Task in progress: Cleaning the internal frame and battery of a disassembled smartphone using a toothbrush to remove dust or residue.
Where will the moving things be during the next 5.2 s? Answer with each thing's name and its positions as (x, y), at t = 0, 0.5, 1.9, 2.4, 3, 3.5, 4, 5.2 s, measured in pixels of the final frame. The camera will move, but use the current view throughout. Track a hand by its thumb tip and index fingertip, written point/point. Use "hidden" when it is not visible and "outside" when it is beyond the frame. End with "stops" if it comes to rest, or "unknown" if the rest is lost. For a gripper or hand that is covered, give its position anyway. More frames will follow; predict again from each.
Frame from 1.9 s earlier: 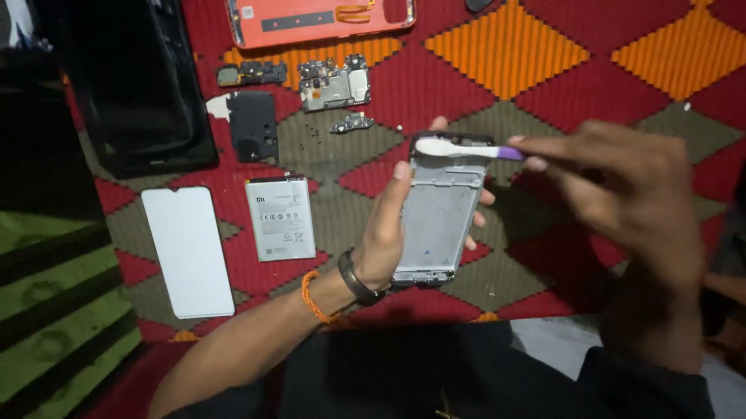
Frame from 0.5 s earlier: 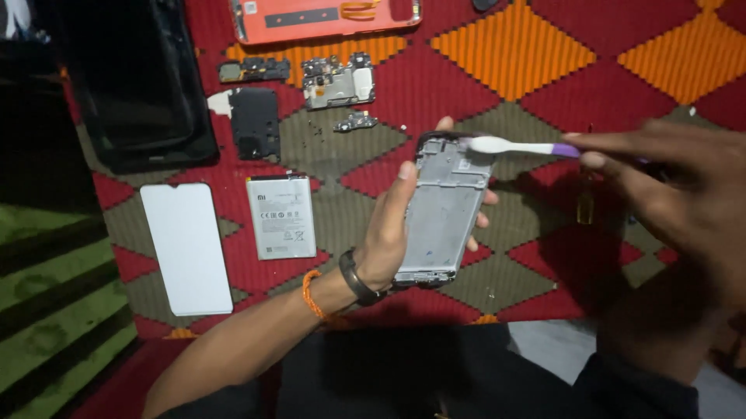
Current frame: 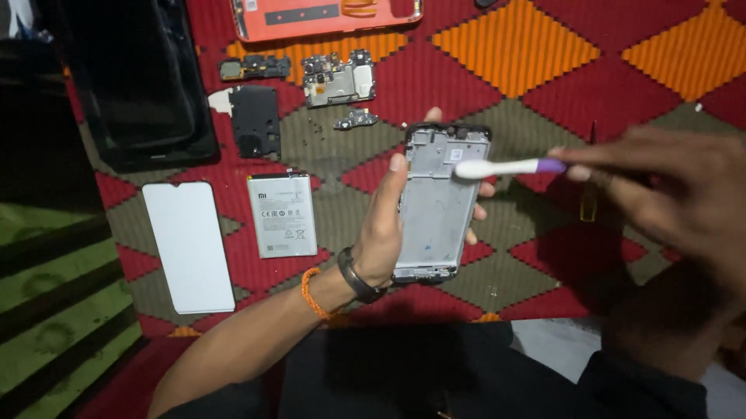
gray smartphone internal frame: (438, 204) (439, 202) (430, 198) (434, 195) (441, 211) (436, 226) stops
white and purple toothbrush: (545, 166) (509, 174) (554, 141) (541, 123) (549, 129) (507, 156) (492, 162) (506, 145)
left hand: (396, 160)/(436, 113) (396, 157)/(437, 107) (381, 152)/(424, 95) (384, 143)/(471, 134) (398, 154)/(435, 93) (397, 147)/(452, 135) (396, 146)/(449, 131) (398, 150)/(455, 115)
right hand: (587, 180)/(553, 149) (540, 189)/(518, 163) (572, 157)/(564, 127) (557, 135)/(556, 111) (576, 153)/(579, 107) (540, 179)/(534, 144) (528, 186)/(515, 153) (542, 167)/(521, 137)

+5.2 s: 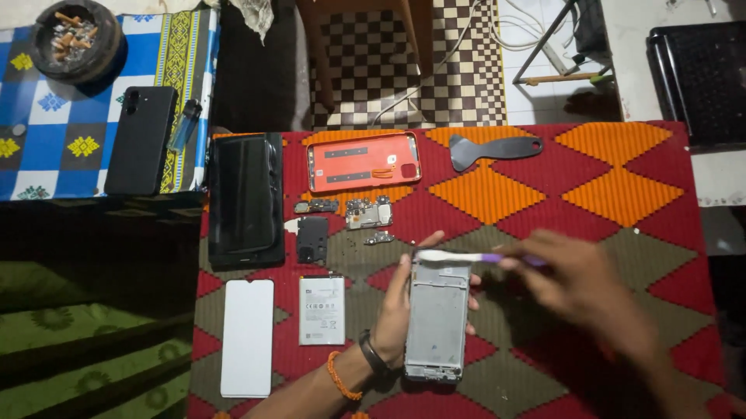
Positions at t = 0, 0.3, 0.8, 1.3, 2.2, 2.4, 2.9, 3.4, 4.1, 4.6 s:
white and purple toothbrush: (487, 257) (492, 255) (476, 270) (478, 262) (484, 261) (483, 265) (500, 255) (500, 255) (484, 265) (498, 256)
right hand: (516, 273)/(497, 251) (519, 273)/(505, 251) (499, 282)/(485, 265) (512, 278)/(490, 255) (520, 278)/(497, 255) (516, 282)/(493, 258) (532, 270)/(515, 254) (531, 267)/(510, 253) (512, 282)/(495, 260) (519, 268)/(512, 253)

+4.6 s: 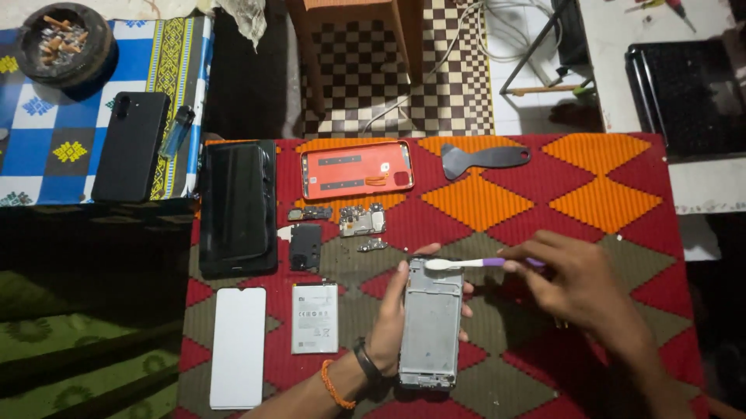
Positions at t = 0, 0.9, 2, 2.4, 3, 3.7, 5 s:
gray smartphone internal frame: (431, 324) (432, 324) (419, 327) (417, 329) (417, 329) (413, 325) (430, 296)
white and purple toothbrush: (490, 262) (490, 263) (484, 299) (469, 332) (464, 362) (477, 313) (495, 280)
left hand: (403, 263)/(444, 251) (403, 265)/(442, 249) (417, 279)/(432, 250) (411, 280)/(425, 254) (411, 280)/(424, 253) (408, 277)/(418, 248) (453, 322)/(434, 244)
right hand: (510, 274)/(503, 259) (513, 274)/(500, 261) (511, 302)/(495, 290) (491, 333)/(480, 328) (482, 360)/(472, 358) (499, 321)/(491, 311) (510, 292)/(504, 279)

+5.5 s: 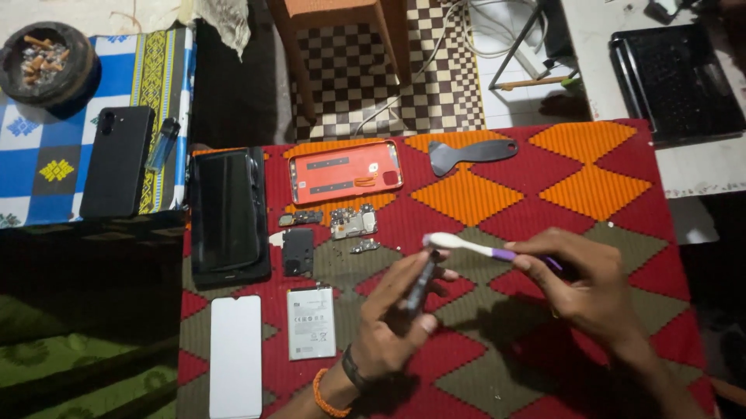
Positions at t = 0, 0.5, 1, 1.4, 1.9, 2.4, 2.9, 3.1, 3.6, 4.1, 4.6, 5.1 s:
gray smartphone internal frame: (418, 289) (427, 317) (429, 317) (418, 311) (411, 307) (408, 305) (408, 305) (406, 303) (407, 306) (410, 311) (414, 316) (418, 317)
white and purple toothbrush: (500, 254) (481, 267) (502, 247) (504, 249) (489, 264) (483, 313) (482, 345) (488, 306) (489, 278) (487, 264) (486, 281) (486, 271)
left hand: (432, 316)/(429, 256) (424, 289)/(441, 277) (435, 284)/(447, 283) (420, 275)/(434, 272) (411, 271)/(410, 265) (407, 269)/(406, 263) (405, 268)/(409, 262) (403, 266)/(404, 265) (404, 266)/(410, 262) (409, 271)/(413, 263) (414, 276)/(417, 272) (418, 280)/(419, 269)
right hand: (513, 265)/(509, 254) (498, 277)/(496, 268) (524, 258)/(516, 246) (522, 258)/(517, 247) (513, 270)/(503, 259) (499, 311)/(489, 308) (492, 343)/(489, 341) (505, 307)/(493, 297) (506, 281)/(498, 276) (506, 271)/(495, 257) (507, 284)/(494, 278) (506, 275)/(494, 269)

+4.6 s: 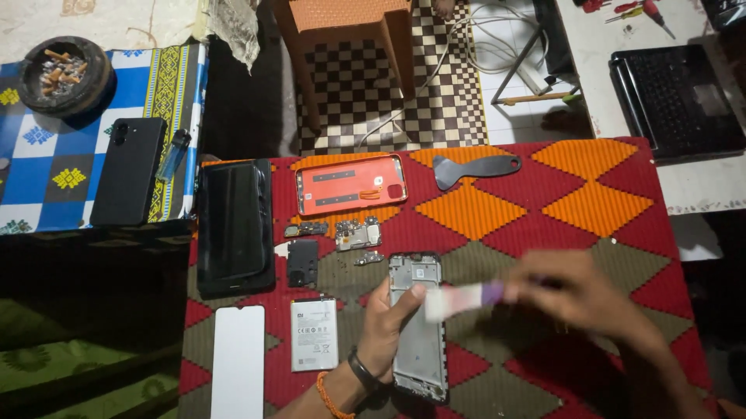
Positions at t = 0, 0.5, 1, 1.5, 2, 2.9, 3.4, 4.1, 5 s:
gray smartphone internal frame: (418, 327) (422, 329) (422, 320) (421, 313) (422, 317) (419, 314) (419, 314) (418, 313) (419, 299)
white and purple toothbrush: (490, 293) (490, 283) (495, 260) (499, 261) (492, 279) (483, 303) (487, 336) (471, 346) (487, 328)
left hand: (419, 287)/(421, 283) (422, 291)/(423, 281) (425, 289)/(422, 278) (426, 287)/(419, 277) (385, 273)/(449, 280) (380, 268)/(434, 259) (376, 268)/(448, 284) (378, 269)/(413, 244) (386, 269)/(445, 257)
right hand: (511, 297)/(497, 290) (510, 288)/(498, 282) (515, 266)/(518, 256) (513, 272)/(513, 260) (513, 285)/(509, 278) (506, 308)/(495, 297) (502, 338)/(500, 335) (484, 348)/(482, 340) (506, 334)/(497, 323)

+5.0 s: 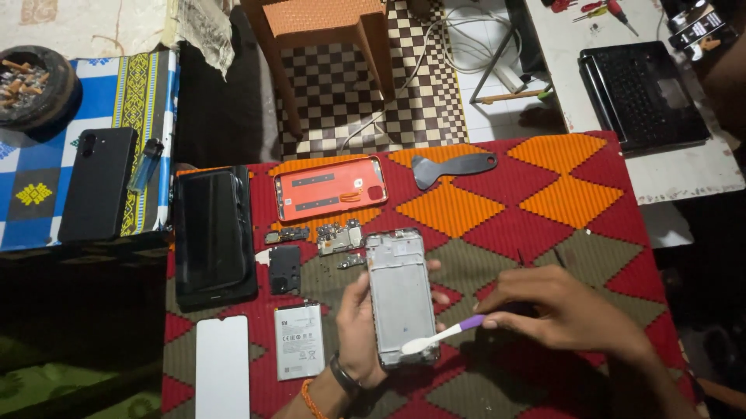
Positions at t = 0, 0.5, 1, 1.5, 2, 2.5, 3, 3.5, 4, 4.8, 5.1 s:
gray smartphone internal frame: (401, 298) (394, 281) (381, 269) (379, 270) (378, 269) (380, 270) (387, 274) (395, 279) (403, 284) (410, 287) (410, 285)
white and purple toothbrush: (469, 324) (457, 328) (474, 309) (462, 317) (450, 326) (449, 318) (461, 309) (455, 312) (467, 273) (450, 290) (456, 268)
left hand: (367, 270)/(425, 256) (358, 269)/(415, 257) (349, 270)/(401, 250) (345, 272)/(398, 252) (343, 270)/(398, 253) (347, 271)/(400, 256) (352, 274)/(405, 254) (362, 272)/(418, 264) (368, 273)/(421, 264) (376, 275)/(430, 266) (374, 272)/(433, 267)
right hand: (487, 328)/(478, 317) (473, 333)/(469, 324) (501, 318)/(492, 301) (489, 329)/(478, 315) (475, 335)/(485, 322) (470, 328)/(464, 314) (483, 320)/(484, 306) (471, 316)/(467, 306) (487, 281)/(478, 269) (467, 296)/(462, 285) (481, 279)/(477, 266)

